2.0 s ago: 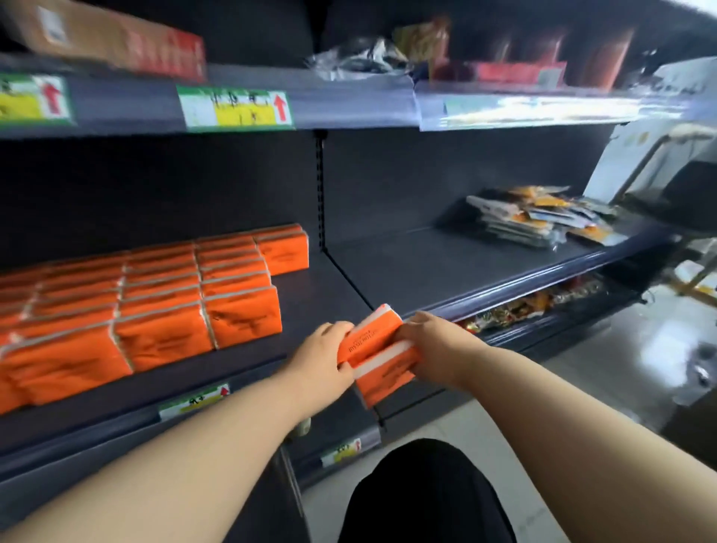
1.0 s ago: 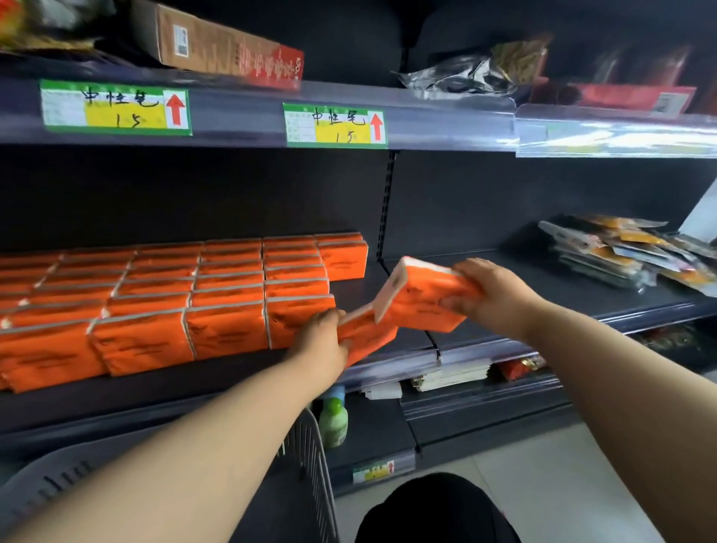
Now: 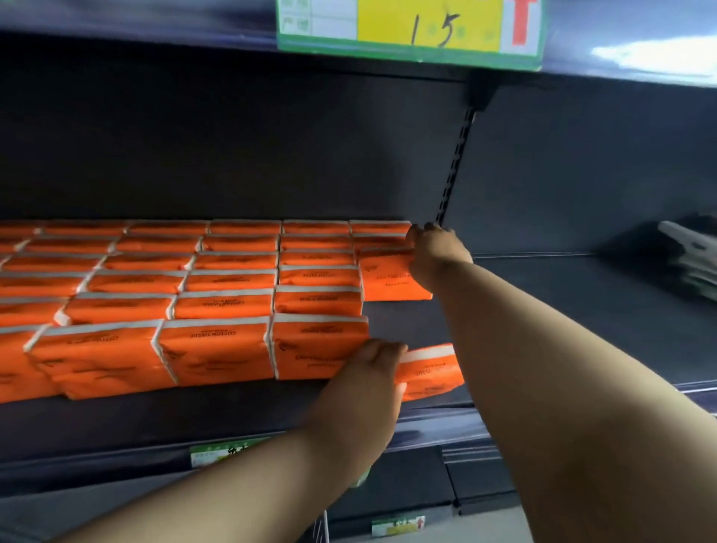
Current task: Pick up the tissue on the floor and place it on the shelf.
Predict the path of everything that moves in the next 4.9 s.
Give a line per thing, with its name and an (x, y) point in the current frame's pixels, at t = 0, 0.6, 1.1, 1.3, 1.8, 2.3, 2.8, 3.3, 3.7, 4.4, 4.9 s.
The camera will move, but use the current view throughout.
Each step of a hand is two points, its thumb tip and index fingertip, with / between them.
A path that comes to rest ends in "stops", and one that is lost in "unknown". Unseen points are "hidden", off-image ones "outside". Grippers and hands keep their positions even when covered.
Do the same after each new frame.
orange tissue pack: (428, 372) (442, 370) (443, 302) (423, 284) (402, 293) (405, 291) (399, 289) stops
orange tissue pack: (394, 275) (387, 274) (396, 260) stops
left hand: (416, 374)/(431, 332) (425, 447)/(413, 388) (428, 292)/(426, 263) (408, 275)/(404, 248) (378, 268)/(379, 260) (395, 274)/(388, 240) (495, 352)/(496, 287) outside/(635, 489) outside outside outside/(453, 541)
right hand: (428, 258)/(416, 232) (412, 265)/(404, 237) (463, 216)/(453, 193) (465, 221)/(451, 199) (432, 258)/(422, 238) (438, 263)/(428, 237) (524, 339)/(510, 274) outside/(674, 497) outside outside outside

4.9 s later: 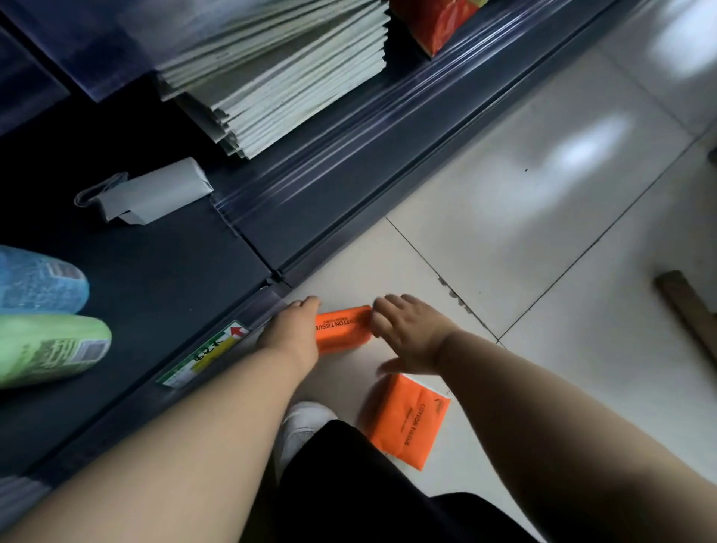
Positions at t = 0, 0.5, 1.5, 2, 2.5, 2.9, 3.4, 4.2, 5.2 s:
orange tissue pack: (341, 328) (335, 335) (435, 362) hidden hidden hidden hidden hidden hidden
orange tissue pack: (408, 420) (406, 400) (614, 332) hidden hidden hidden hidden hidden hidden
left hand: (311, 340)/(317, 299) (316, 355)/(312, 304) (384, 341)/(322, 248) unknown
right hand: (381, 385)/(375, 325) (398, 400)/(389, 355) (527, 278)/(515, 206) unknown

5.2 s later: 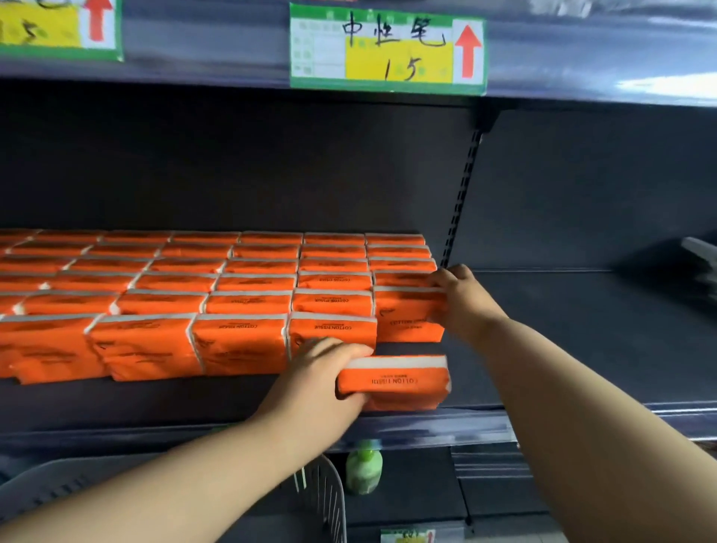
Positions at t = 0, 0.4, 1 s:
orange tissue pack: (394, 381) (430, 326) (421, 344)
orange tissue pack: (409, 313) (414, 293) (414, 293)
left hand: (368, 389)/(376, 343) (409, 323)/(402, 275) (405, 327)/(402, 287)
right hand: (434, 311)/(430, 276) (477, 287)/(466, 269) (468, 335)/(470, 340)

